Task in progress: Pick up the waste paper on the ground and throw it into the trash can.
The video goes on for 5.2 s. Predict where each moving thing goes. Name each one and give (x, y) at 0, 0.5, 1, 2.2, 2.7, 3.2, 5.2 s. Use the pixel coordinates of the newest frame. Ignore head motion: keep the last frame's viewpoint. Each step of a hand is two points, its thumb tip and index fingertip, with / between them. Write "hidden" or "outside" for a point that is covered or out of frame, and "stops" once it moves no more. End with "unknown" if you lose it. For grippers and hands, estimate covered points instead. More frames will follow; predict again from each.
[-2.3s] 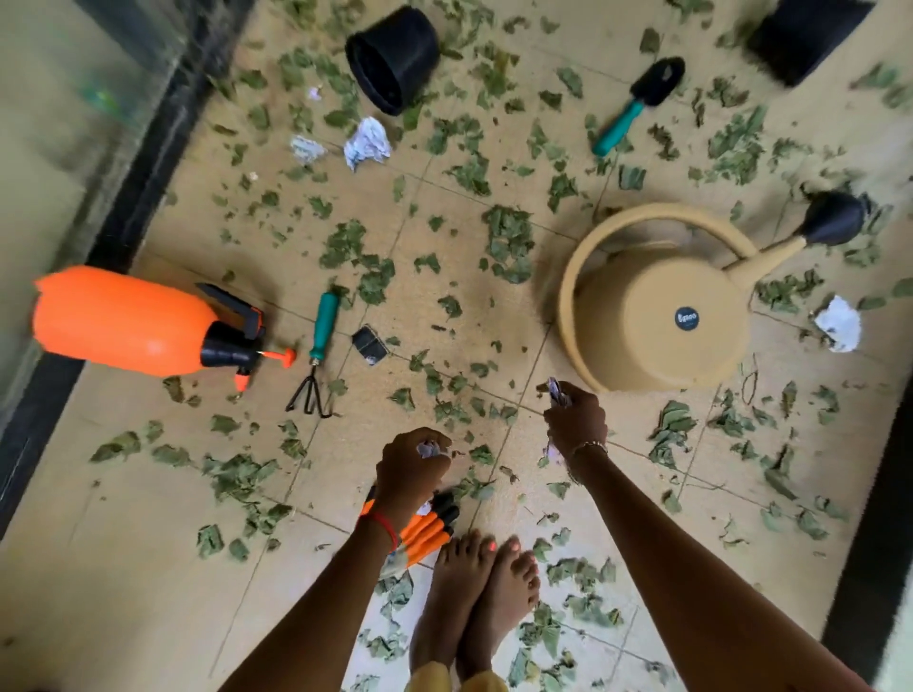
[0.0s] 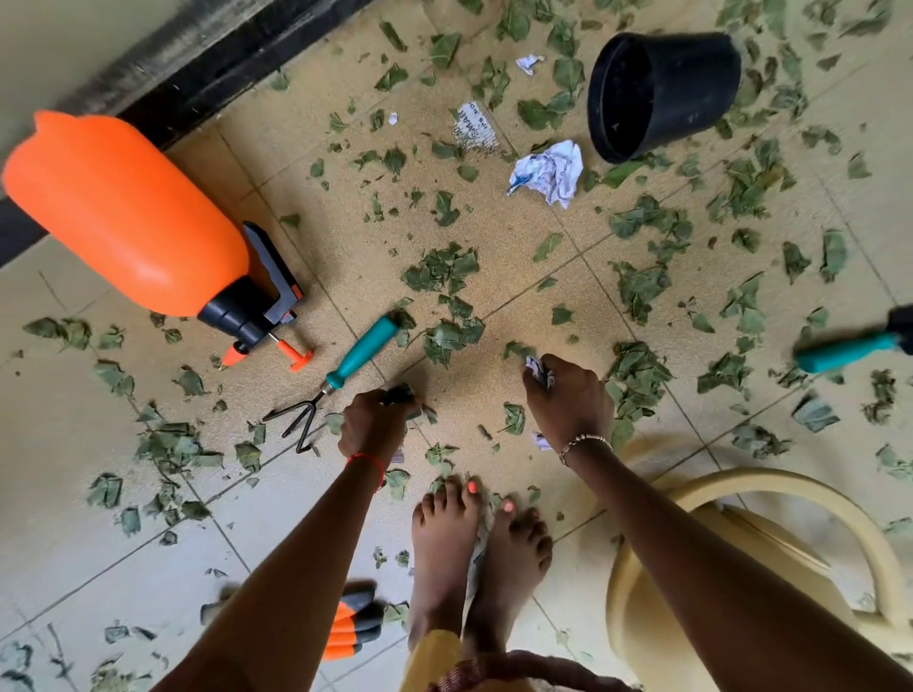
bunch of crumpled paper scraps: (397, 454) (423, 396) (467, 298) hidden (507, 104) (450, 271) hidden
small crumpled written paper: (538, 372) (566, 339) (586, 210) hidden hidden hidden hidden
large crumpled paper with blue patch: (549, 173) (549, 173) (549, 173) (571, 145) (552, 34) (481, 168) hidden
right hand: (527, 364)/(533, 379) (569, 323)/(578, 333) (602, 201)/(599, 178) (553, 146)/(563, 131) (534, 2)/(541, 7) outside unknown

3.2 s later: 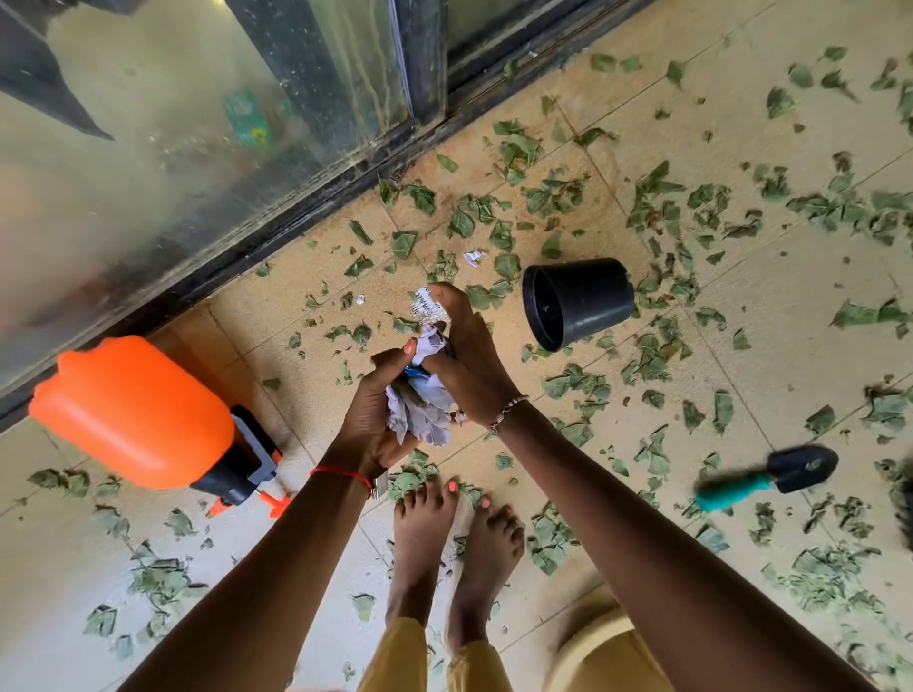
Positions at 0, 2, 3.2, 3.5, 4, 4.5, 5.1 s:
bunch of crumpled paper scraps: (411, 415) outside outside outside outside hidden hidden
large crumpled paper with blue patch: (429, 374) outside hidden outside outside outside hidden
left hand: (434, 467)/(436, 450) outside outside outside outside outside outside
right hand: (421, 346)/(425, 288) outside unknown

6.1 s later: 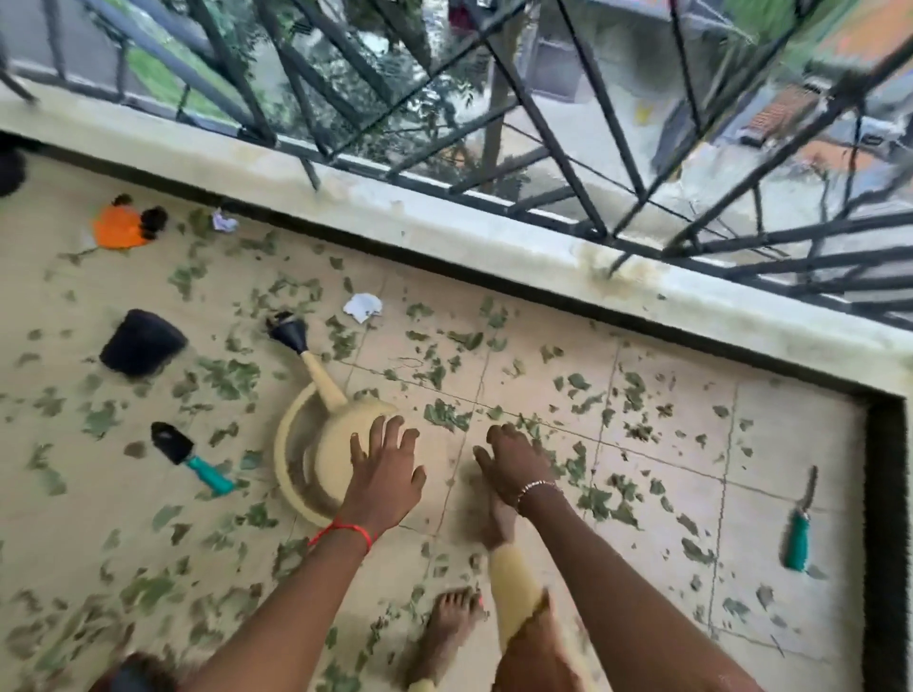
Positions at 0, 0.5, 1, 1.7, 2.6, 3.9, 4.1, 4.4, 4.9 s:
brown cardboard scrap: (280, 315) (280, 315) (280, 315) (280, 315) (265, 298) hidden hidden hidden (174, 302)
crumpled lilac-white paper: (224, 221) (224, 221) (224, 221) (224, 221) (224, 221) (224, 221) (224, 221) (222, 215) (230, 243)
left hand: (420, 460)/(413, 430) (379, 358)/(371, 345) (329, 307)/(324, 302) (290, 295)/(289, 305) (272, 301)/(270, 301) (104, 254)/(105, 249) (119, 260)/(120, 259) (149, 273)/(162, 278) (163, 302)/(170, 301)
right hand: (478, 446)/(489, 439) (439, 329)/(447, 325) (370, 265)/(380, 263) (352, 290)/(340, 277) (339, 275)/(328, 275) (167, 206)/(177, 203) (174, 208)/(175, 203) (202, 214)/(198, 211) (199, 234)/(201, 233)

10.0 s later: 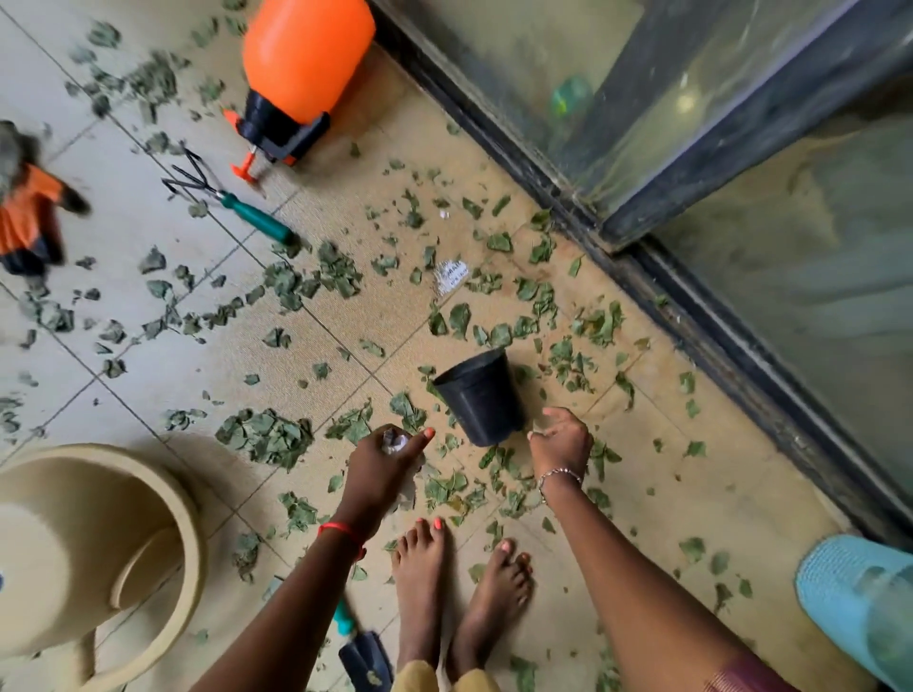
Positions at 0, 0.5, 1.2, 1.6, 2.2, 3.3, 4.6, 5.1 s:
small white paper scrap: (534, 434) (486, 298) hidden hidden hidden hidden hidden hidden
left hand: (430, 427)/(414, 456) (329, 317)/(316, 352) (334, 216)/(322, 234) (319, 228)/(309, 245) (287, 219)/(281, 232) outside outside outside
right hand: (538, 439)/(536, 417) (487, 289)/(476, 286) (433, 220)/(439, 223) (436, 220)/(446, 219) (413, 218)/(405, 217) outside outside outside

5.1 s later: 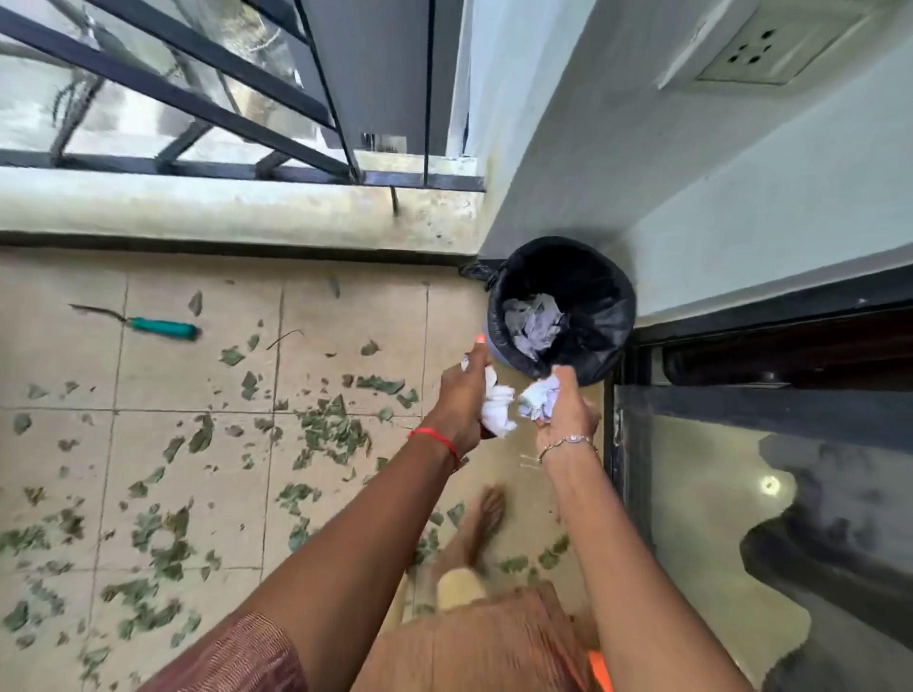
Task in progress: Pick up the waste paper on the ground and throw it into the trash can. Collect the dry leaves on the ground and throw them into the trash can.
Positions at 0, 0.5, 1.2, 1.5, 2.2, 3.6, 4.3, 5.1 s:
crumpled white paper: (495, 404) (566, 302) (583, 285) (583, 285) hidden hidden hidden hidden
brown cardboard scrap: (473, 435) (567, 339) hidden hidden hidden hidden hidden hidden
crumpled lilac-white paper: (539, 398) (593, 320) (570, 310) (570, 310) hidden hidden hidden hidden
left hand: (484, 339)/(492, 369) (545, 274)/(577, 285) (491, 310)/(469, 313) (276, 352)/(235, 327) outside unknown
right hand: (548, 372)/(553, 393) (614, 282)/(600, 308) (512, 328)/(518, 336) (319, 317)/(333, 301) unknown

